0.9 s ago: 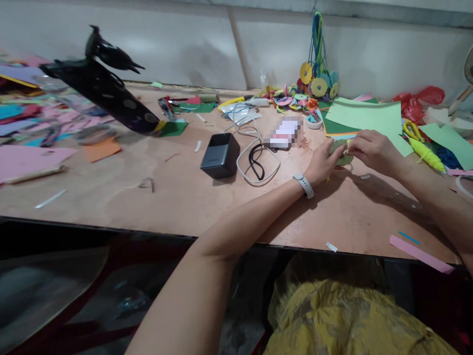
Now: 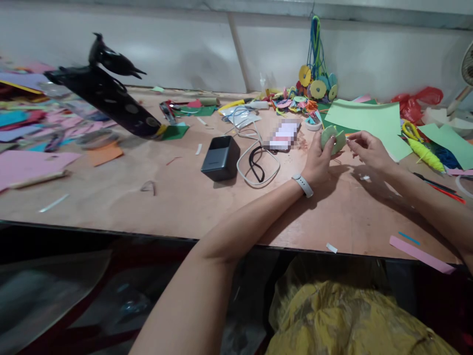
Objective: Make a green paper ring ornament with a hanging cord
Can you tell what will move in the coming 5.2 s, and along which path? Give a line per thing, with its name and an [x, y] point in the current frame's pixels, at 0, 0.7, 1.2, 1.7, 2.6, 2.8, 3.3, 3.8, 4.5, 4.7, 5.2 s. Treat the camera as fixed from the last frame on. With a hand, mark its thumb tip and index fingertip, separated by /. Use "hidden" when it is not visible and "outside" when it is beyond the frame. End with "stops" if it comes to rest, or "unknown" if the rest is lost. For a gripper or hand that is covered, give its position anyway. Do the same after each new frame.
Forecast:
green paper ring with yellow cord: [333, 141] [337, 143] [338, 142] [334, 146] [342, 162] [340, 159] [339, 155] [339, 155] [343, 158] stops
left hand: [335, 135]/[336, 132] [334, 132]/[337, 134] [337, 133]/[340, 138] [325, 130]/[338, 140] unknown
right hand: [342, 140]/[346, 141] [343, 142]/[348, 143] [345, 142]/[346, 141] [343, 146]/[342, 145] [342, 143]/[343, 146] [346, 137]/[345, 150] [342, 144]/[346, 149] [342, 147]/[342, 148] [345, 138]/[341, 151] [340, 142]/[339, 148] [350, 134]/[345, 144]

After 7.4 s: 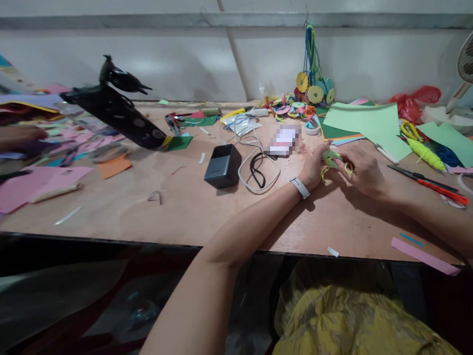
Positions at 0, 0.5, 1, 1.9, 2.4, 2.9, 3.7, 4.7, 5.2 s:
right hand: [335, 161]/[333, 162] [334, 161]/[330, 157] [337, 161]/[329, 154] [337, 163]/[330, 160] [336, 162]/[330, 160] [337, 162]/[330, 159] [335, 162]/[330, 158] [336, 160]/[333, 163] [338, 146]/[346, 157]

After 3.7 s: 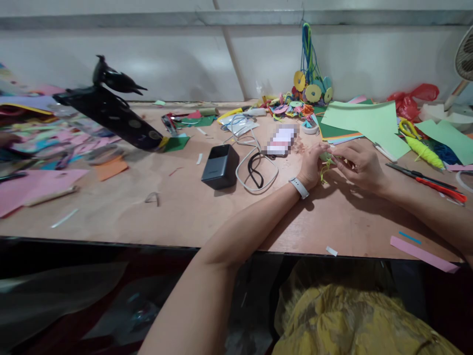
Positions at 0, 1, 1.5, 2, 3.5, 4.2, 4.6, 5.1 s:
green paper ring with yellow cord: [326, 158] [330, 159] [337, 158] [337, 160] [331, 152] [330, 154] stops
left hand: [328, 143]/[328, 153] [336, 143]/[329, 156] [335, 139]/[333, 150] [334, 141]/[332, 152] [333, 137]/[337, 145] [323, 133]/[347, 142] [327, 137]/[346, 147] [326, 137]/[346, 145]
right hand: [334, 161]/[328, 158] [334, 159]/[331, 162] [336, 145]/[344, 156] [335, 149]/[343, 158] [340, 141]/[351, 160] [345, 137]/[353, 148] stops

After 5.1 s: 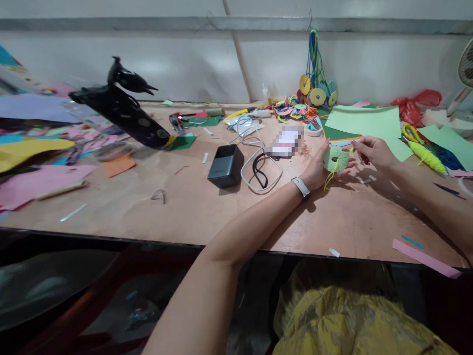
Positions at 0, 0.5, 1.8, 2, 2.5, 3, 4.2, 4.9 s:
green paper ring with yellow cord: [336, 159] [343, 166] [342, 158] [343, 162] [344, 162] [344, 162] [340, 157] [334, 161]
left hand: [330, 140]/[349, 148] [345, 149]/[344, 156] [343, 172]/[342, 163] [345, 177]/[343, 169] [345, 177]/[342, 171] [344, 174]/[341, 168] [341, 165]/[341, 155] [338, 144]/[344, 155]
right hand: [345, 140]/[357, 151] [353, 148]/[358, 155] [342, 158]/[350, 161] [341, 153]/[348, 162] [339, 153]/[343, 159] [339, 154]/[340, 157] [346, 150]/[348, 151] [342, 162]/[335, 157]

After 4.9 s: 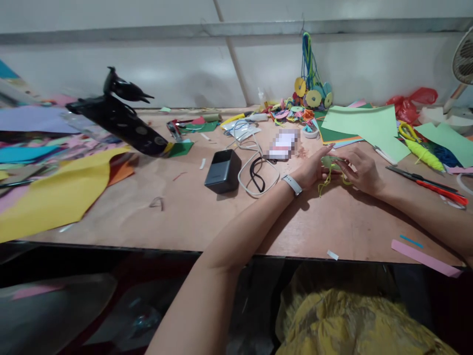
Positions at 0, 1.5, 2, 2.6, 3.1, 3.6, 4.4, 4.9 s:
green paper ring with yellow cord: [331, 163] [332, 161] [332, 166] [341, 158] [336, 162] [339, 164] [332, 162] [335, 160]
left hand: [334, 145]/[341, 156] [334, 146]/[337, 156] [338, 147]/[340, 160] [337, 150]/[340, 146] [329, 144]/[335, 150] [334, 145]/[337, 153] unknown
right hand: [339, 163]/[331, 159] [338, 163]/[330, 160] [337, 162]/[330, 163] [346, 144]/[343, 152] [338, 154]/[339, 164] [339, 163]/[336, 154] [339, 151]/[345, 168] [341, 150]/[347, 165]

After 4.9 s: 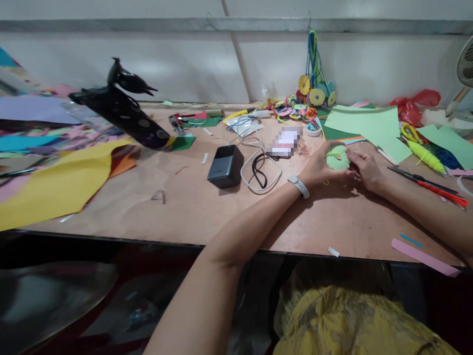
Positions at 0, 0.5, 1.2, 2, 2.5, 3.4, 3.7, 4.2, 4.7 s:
green paper ring with yellow cord: [338, 159] [337, 159] [342, 152] [346, 153] [348, 151] [341, 154] [346, 162] [347, 165] [347, 166]
left hand: [352, 174]/[344, 145] [351, 171]/[345, 146] [338, 149]/[332, 139] [341, 146]/[335, 164] [340, 144]/[335, 160] [338, 147]/[335, 148] [345, 153]/[343, 155] stops
right hand: [344, 149]/[349, 164] [343, 151]/[352, 167] [347, 145]/[351, 157] [343, 152]/[344, 164] [349, 144]/[341, 163] [357, 137]/[357, 154] [352, 143]/[352, 157] [350, 148]/[347, 158] [349, 149]/[347, 159]

